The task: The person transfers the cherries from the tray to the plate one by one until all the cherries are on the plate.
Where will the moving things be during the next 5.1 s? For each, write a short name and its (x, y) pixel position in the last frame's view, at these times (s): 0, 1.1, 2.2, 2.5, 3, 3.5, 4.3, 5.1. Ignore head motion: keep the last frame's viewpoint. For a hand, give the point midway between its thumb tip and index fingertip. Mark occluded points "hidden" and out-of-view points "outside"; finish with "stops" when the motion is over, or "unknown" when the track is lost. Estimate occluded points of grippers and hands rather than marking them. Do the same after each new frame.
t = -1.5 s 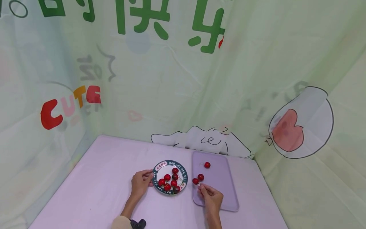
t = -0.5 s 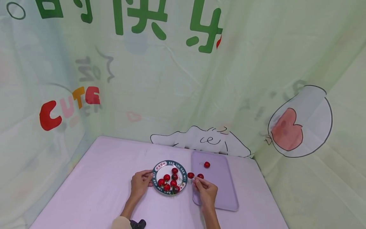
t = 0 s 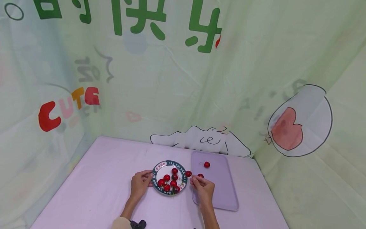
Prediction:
red cherry: (188, 174) (181, 170) (174, 171) (172, 171) stops
right hand: (202, 176) (194, 172) (187, 170) (185, 170) (183, 170) (180, 171) (180, 174) (192, 173)

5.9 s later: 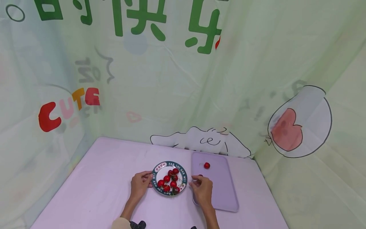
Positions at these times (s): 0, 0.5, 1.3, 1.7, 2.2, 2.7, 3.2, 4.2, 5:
red cherry: (200, 176) (200, 176) hidden hidden (194, 176) (192, 175) (188, 175) (180, 175) (180, 174)
right hand: (200, 179) (202, 181) (201, 180) (203, 176) (205, 173) (205, 172) (201, 172) (193, 176) (191, 181)

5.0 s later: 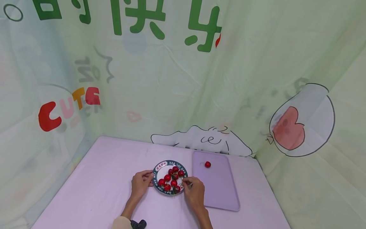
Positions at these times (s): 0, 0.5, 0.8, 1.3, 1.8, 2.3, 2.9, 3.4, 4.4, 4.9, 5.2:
red cherry: (208, 164) (208, 164) (208, 164) (208, 164) hidden hidden hidden hidden (193, 167) (188, 165) (183, 166)
right hand: (192, 180) (196, 178) (201, 174) (208, 168) (209, 164) (208, 163) (207, 163) (209, 163) (204, 157) (198, 158) (193, 158)

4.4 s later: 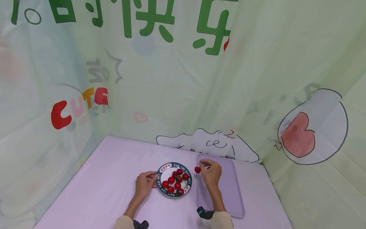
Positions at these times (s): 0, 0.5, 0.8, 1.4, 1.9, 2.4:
red cherry: (197, 170) (192, 168) (187, 168) (178, 169) (170, 172) hidden
right hand: (209, 161) (203, 161) (198, 161) (187, 162) (181, 165) unknown

